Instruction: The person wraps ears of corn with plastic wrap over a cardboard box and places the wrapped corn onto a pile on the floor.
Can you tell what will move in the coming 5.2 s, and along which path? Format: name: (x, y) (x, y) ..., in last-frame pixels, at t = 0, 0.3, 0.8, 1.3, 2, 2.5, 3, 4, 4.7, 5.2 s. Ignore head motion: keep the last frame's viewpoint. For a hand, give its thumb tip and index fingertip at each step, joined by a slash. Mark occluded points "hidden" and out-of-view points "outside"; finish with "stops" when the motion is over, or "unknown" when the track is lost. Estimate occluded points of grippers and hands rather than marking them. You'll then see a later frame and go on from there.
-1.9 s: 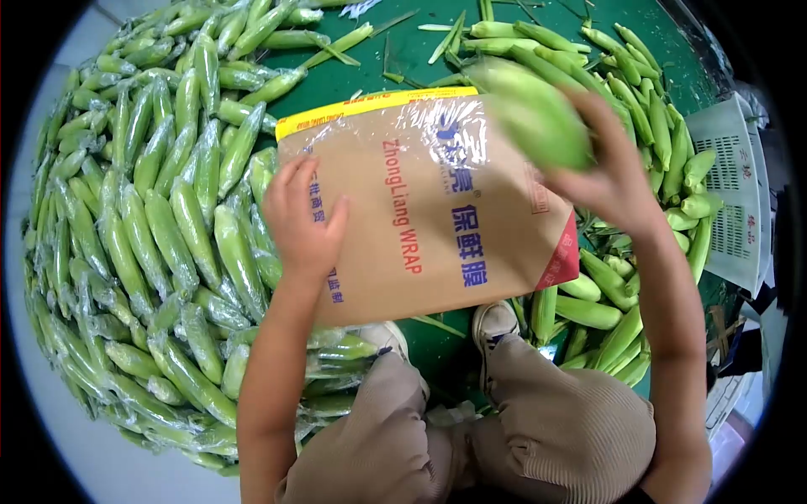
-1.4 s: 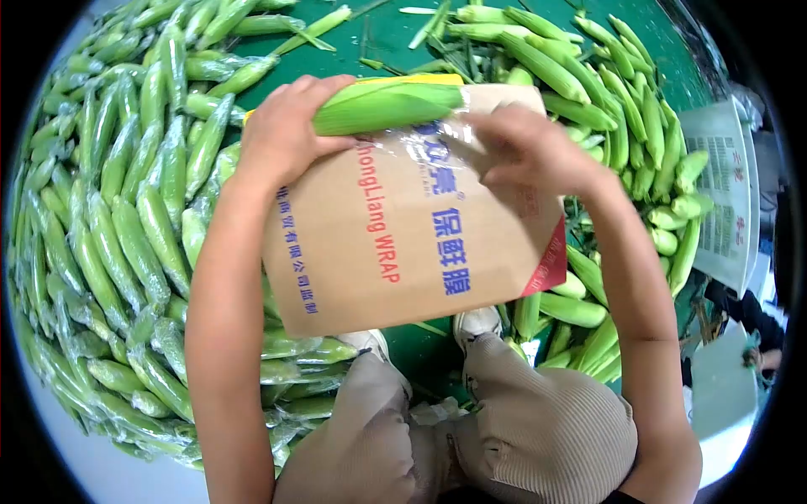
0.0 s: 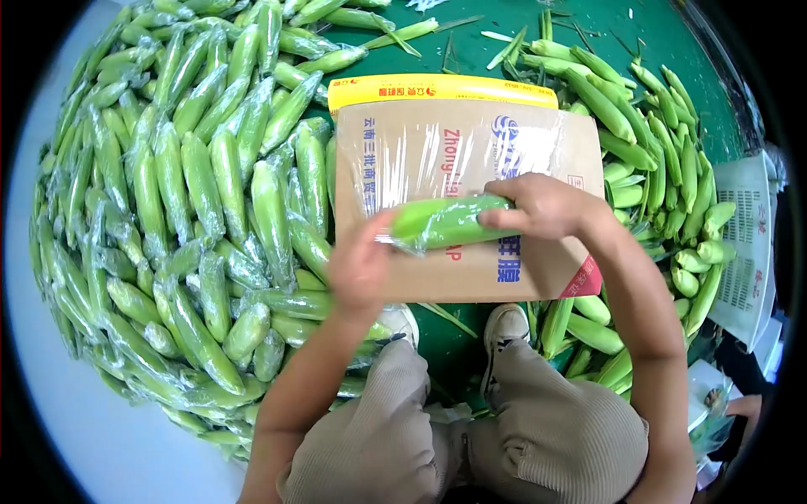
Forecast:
yellow roll of plastic wrap: (444, 89) (444, 89) (444, 89) (444, 89) (444, 89) (444, 89) (471, 87) (452, 82) (453, 82) (464, 58)
green ear of corn: (451, 222) (448, 186) (479, 181) (490, 339) (386, 294) (281, 406) hidden hidden hidden hidden
left hand: (374, 239)/(387, 215) (433, 187)/(425, 147) (456, 194)/(466, 148) (470, 375)/(470, 336) (341, 304)/(343, 223) (438, 271)/(423, 242) (407, 131)/(398, 91) (358, 120)/(356, 74) (372, 92)/(375, 72) (299, 82)/(303, 79)
right hand: (484, 219)/(491, 205) (475, 187)/(495, 155) (470, 156)/(487, 154) (444, 184)/(422, 135) (437, 353)/(429, 305) (320, 383)/(264, 344) (548, 335)/(569, 317) (531, 110)/(511, 62) (509, 90)/(498, 84) (593, 101)/(577, 102)

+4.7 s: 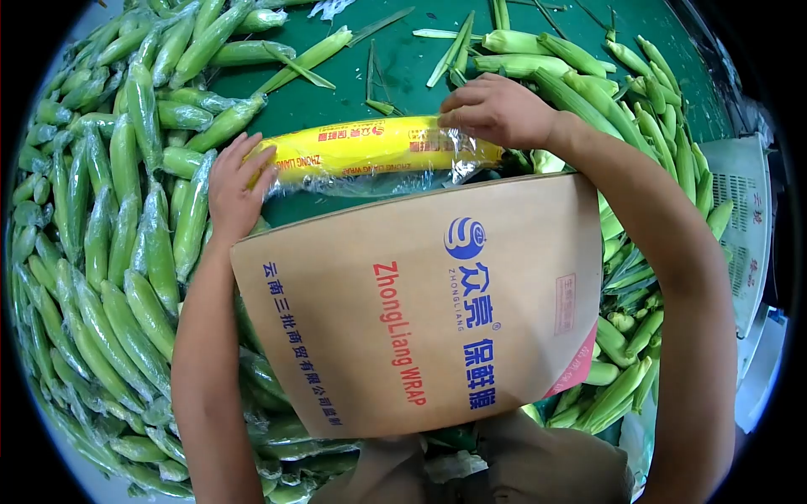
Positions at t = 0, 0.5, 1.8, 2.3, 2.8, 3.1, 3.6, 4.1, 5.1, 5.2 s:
yellow roll of plastic wrap: (376, 149) (365, 197) (523, 364) stops
green ear of corn: hidden hidden (574, 425) (549, 377) (558, 375) (629, 400) (488, 439) (496, 413) (419, 472) (418, 471)
left hand: (274, 172)/(270, 144) (158, 255)/(162, 245) (408, 398)/(413, 366) (426, 428)/(420, 400) (416, 416)/(414, 382) unknown
right hand: (463, 132)/(445, 124) (607, 181)/(580, 178) (553, 398)/(563, 380) (521, 407)/(545, 386) (542, 399)/(564, 382) (593, 431)/(638, 381) (506, 337)/(494, 301) (605, 342)/(604, 342) (469, 405)/(467, 378) (460, 421)/(454, 389)

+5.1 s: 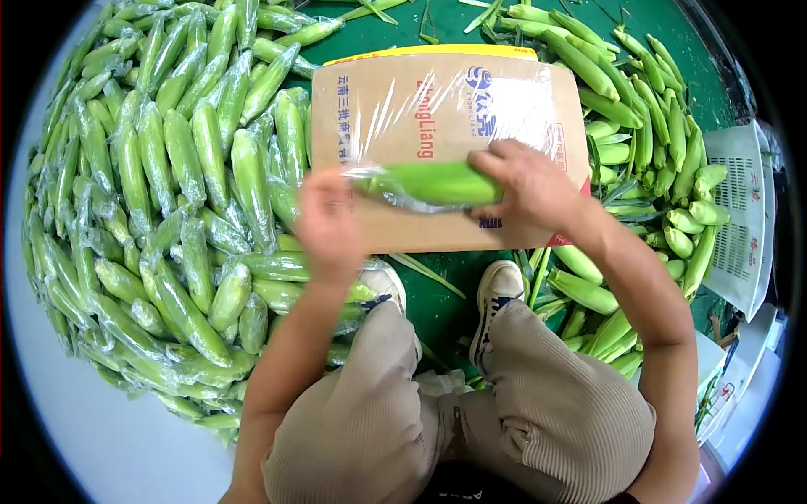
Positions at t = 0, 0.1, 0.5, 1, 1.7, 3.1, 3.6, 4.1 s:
green ear of corn: (435, 184) (432, 192) (420, 79) (459, 152) (447, 331) hidden hidden hidden
green ear of corn: (577, 262) (577, 262) (577, 262) (577, 262) (577, 262) (566, 250) (618, 191) (451, 69)
left hand: (360, 189)/(354, 174) (444, 214)/(432, 178) (414, 59)/(404, 18) (425, 173)/(442, 141) (410, 355)/(434, 317) (386, 155)/(376, 102) (385, 153)/(377, 112) (448, 95)/(450, 46)
right hand: (479, 212)/(478, 168) (471, 223)/(468, 167) (441, 110)/(443, 59) (419, 114)/(386, 89) (410, 283)/(374, 241) (568, 267)/(583, 246) (633, 260)/(603, 160) (479, 86)/(459, 39)

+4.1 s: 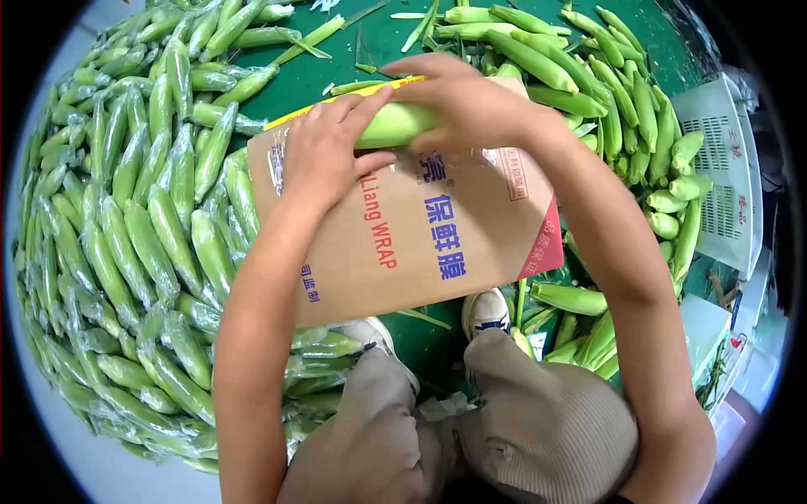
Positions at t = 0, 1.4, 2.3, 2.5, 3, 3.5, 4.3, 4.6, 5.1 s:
green ear of corn: (385, 126) (386, 117) (358, 123) (365, 126) (385, 217) (384, 143) (439, 300) (434, 364) (438, 358)
left hand: (389, 152)/(380, 94) (384, 145)/(373, 95) (294, 197)/(277, 170) (274, 178)/(270, 174) (381, 237)/(351, 196) (377, 172)/(377, 128) (427, 344)/(426, 302) (413, 390)/(422, 348) (418, 390)/(437, 341)
right hand: (421, 135)/(389, 84) (445, 82)/(449, 75) (396, 141)/(403, 91) (407, 147)/(415, 98) (403, 232)/(406, 174) (380, 169)/(384, 132) (358, 179)/(324, 139) (369, 279)/(322, 235) (371, 258)/(344, 197)

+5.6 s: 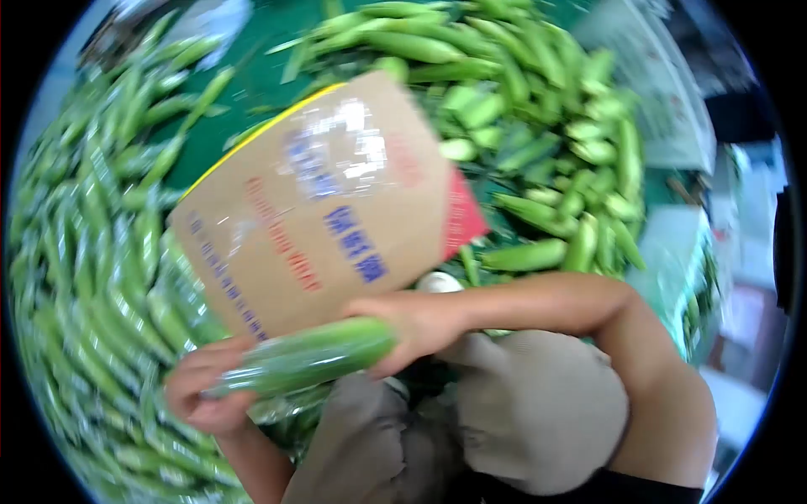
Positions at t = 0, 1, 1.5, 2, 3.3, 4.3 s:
green ear of corn: (535, 214) (534, 212) (533, 212) (411, 117) (195, 187) (210, 218)
left hand: (259, 422)/(218, 371) (305, 293)/(294, 274) (296, 278)/(271, 239) (262, 275)/(239, 254) (217, 212)/(176, 202) (214, 175)/(192, 139)
right hand: (378, 381)/(334, 332) (319, 208)/(295, 174) (546, 209)/(559, 189) (440, 165)/(433, 86) (269, 180)/(241, 134) (286, 210)/(258, 173)

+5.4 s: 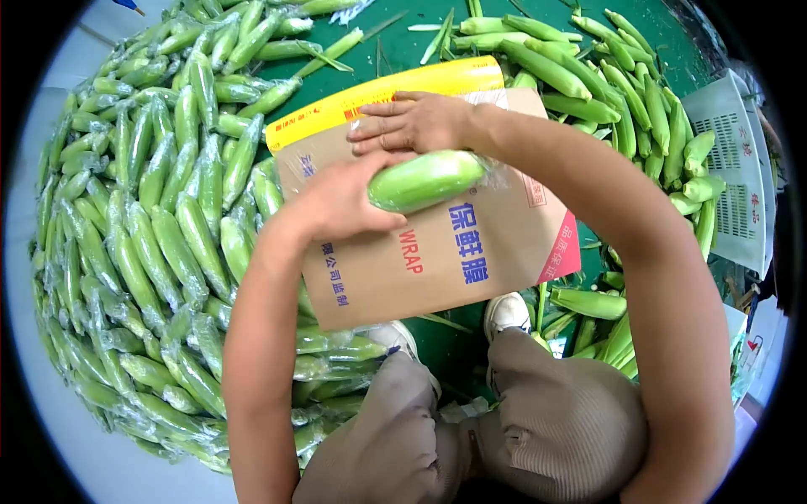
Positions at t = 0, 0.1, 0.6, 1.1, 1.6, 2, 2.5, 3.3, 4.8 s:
green ear of corn: (416, 184) (425, 196) (463, 372) (409, 344) (351, 252) hidden hidden hidden hidden
green ear of corn: hidden hidden hidden hidden hidden hidden hidden (405, 108) (388, 136)
left hand: (399, 225)/(396, 167) (414, 243)/(409, 182) (435, 401)/(461, 352) (373, 369)/(387, 328) (378, 291)/(379, 244) (379, 275)/(362, 252) (342, 205)/(327, 169) (397, 152)/(407, 81) (279, 183)/(278, 173)
right hand: (388, 167)/(355, 149) (389, 170)/(356, 150) (398, 246)/(360, 191) (465, 375)/(431, 311) (399, 314)/(388, 237) (305, 324)/(269, 294) (676, 245)/(685, 221) (412, 102)/(425, 101) (441, 157)/(425, 105)

